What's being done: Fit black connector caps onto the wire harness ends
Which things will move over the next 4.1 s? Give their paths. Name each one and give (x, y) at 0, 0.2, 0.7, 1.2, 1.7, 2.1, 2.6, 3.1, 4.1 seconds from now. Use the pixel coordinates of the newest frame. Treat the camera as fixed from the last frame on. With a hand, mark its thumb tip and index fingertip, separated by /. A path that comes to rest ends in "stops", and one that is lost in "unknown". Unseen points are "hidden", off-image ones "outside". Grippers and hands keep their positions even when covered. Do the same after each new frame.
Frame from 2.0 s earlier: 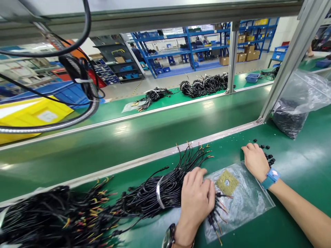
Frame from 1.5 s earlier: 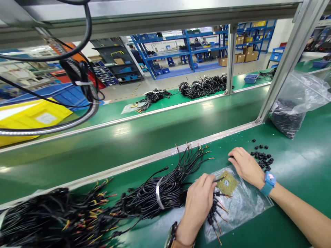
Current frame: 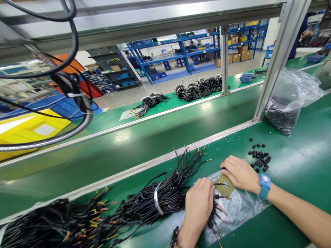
small black connector cap: hidden hidden hidden hidden hidden (232, 159) (224, 164) stops
right hand: (223, 171)/(222, 171) (223, 171)/(222, 171) (223, 171)/(222, 172) (223, 171)/(221, 171) (223, 170)/(221, 171) (227, 160)/(225, 160) (225, 166)/(219, 164) (224, 166)/(219, 165) (225, 167)/(219, 168)

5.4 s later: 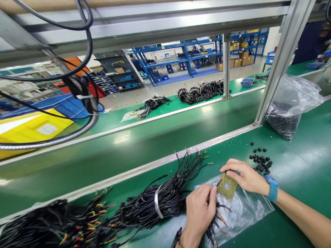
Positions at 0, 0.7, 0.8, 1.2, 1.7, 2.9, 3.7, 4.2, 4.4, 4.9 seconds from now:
black wire bundle with white tie: (159, 202) (159, 202) (159, 201) (159, 202) (159, 202) (158, 202) (160, 190) (159, 201) stops
small black connector cap: (226, 172) (223, 183) (222, 183) (220, 185) (221, 188) hidden (219, 186) (220, 188) (221, 188) (220, 190)
left hand: (214, 188)/(213, 199) (216, 191)/(219, 193) (216, 190)/(218, 194) (216, 191)/(219, 195) (217, 193)/(219, 201) (217, 193)/(217, 203) unknown
right hand: (227, 173)/(221, 174) (224, 184)/(222, 186) (222, 186)/(222, 188) (221, 185)/(222, 188) (221, 189)/(222, 193) (218, 193)/(223, 195) (219, 190)/(217, 188) (219, 193)/(219, 193) (221, 193)/(219, 190) (219, 195)/(221, 196)

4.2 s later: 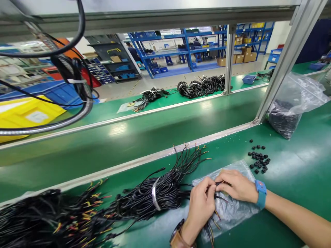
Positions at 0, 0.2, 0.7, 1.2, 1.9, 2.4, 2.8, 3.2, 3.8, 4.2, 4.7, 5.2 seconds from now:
small black connector cap: hidden hidden hidden hidden hidden hidden hidden hidden hidden (227, 164) (228, 172) hidden
left hand: (214, 185)/(214, 193) (215, 184)/(215, 190) (212, 187)/(214, 195) (214, 185)/(215, 191) (211, 188)/(214, 194) (211, 185)/(212, 191) (206, 182)/(207, 182) (198, 177)/(198, 167) (201, 174)/(204, 172) (211, 183)/(214, 186) (209, 183)/(214, 185) (209, 185)/(210, 192)
right hand: (217, 188)/(216, 187) (219, 188)/(217, 185) (217, 190)/(219, 191) (216, 189)/(219, 186) (217, 191)/(218, 191) (223, 179)/(221, 170) (248, 153)/(250, 154) (243, 153)/(242, 154) (229, 161)/(231, 164) (228, 166)/(226, 166) (228, 173)/(229, 176) (223, 176)/(221, 178)

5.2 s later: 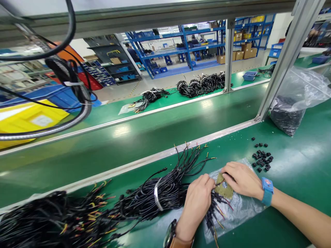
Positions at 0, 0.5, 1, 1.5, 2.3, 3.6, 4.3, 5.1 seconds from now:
left hand: (211, 184)/(213, 191) (211, 181)/(213, 183) (209, 183)/(212, 189) (209, 184)/(211, 191) (212, 187)/(211, 192) (210, 187)/(210, 195) (207, 179)/(210, 183) (207, 179)/(209, 183)
right hand: (225, 174)/(223, 177) (225, 184)/(223, 187) (226, 178)/(224, 180) (225, 176)/(223, 177) (225, 174)/(222, 175) (226, 175)/(223, 176) (225, 169)/(220, 168) (225, 171)/(218, 171)

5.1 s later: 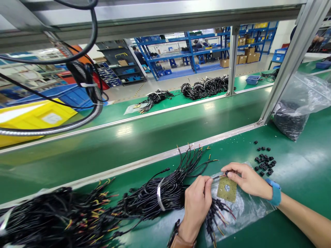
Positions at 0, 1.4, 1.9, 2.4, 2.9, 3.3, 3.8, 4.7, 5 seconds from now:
small black connector cap: (227, 173) (223, 179) (220, 185) (221, 182) (219, 185) stops
left hand: (209, 180)/(211, 185) (215, 185)/(217, 187) (215, 186)/(217, 194) (215, 184)/(217, 189) (213, 184)/(214, 193) (213, 185)/(214, 193) stops
right hand: (228, 174)/(221, 173) (224, 181)/(220, 179) (221, 186)/(221, 189) (223, 185)/(219, 185) (221, 188)/(222, 191) (219, 186)/(224, 191) (216, 186)/(225, 193) (220, 187)/(221, 191) (220, 187)/(222, 193)

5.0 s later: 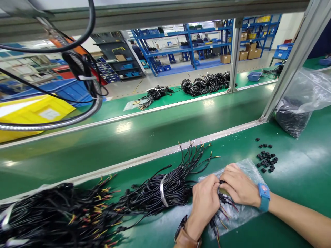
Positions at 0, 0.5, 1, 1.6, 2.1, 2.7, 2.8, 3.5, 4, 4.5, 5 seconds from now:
left hand: (216, 182)/(217, 191) (216, 181)/(217, 185) (215, 181)/(216, 190) (215, 182)/(215, 192) (213, 181)/(214, 189) (213, 181)/(214, 188) (213, 181)/(214, 188) (214, 181)/(214, 189) (210, 177)/(210, 178) (214, 181)/(216, 187) (216, 182)/(219, 188)
right hand: (222, 183)/(224, 188) (221, 182)/(224, 184) (223, 185)/(221, 186) (221, 185)/(221, 187) (221, 184)/(220, 184) (221, 185)/(219, 183) (222, 182)/(220, 176) (249, 152)/(253, 153) (257, 155)/(254, 155) (245, 154)/(244, 156) (231, 166)/(234, 170)

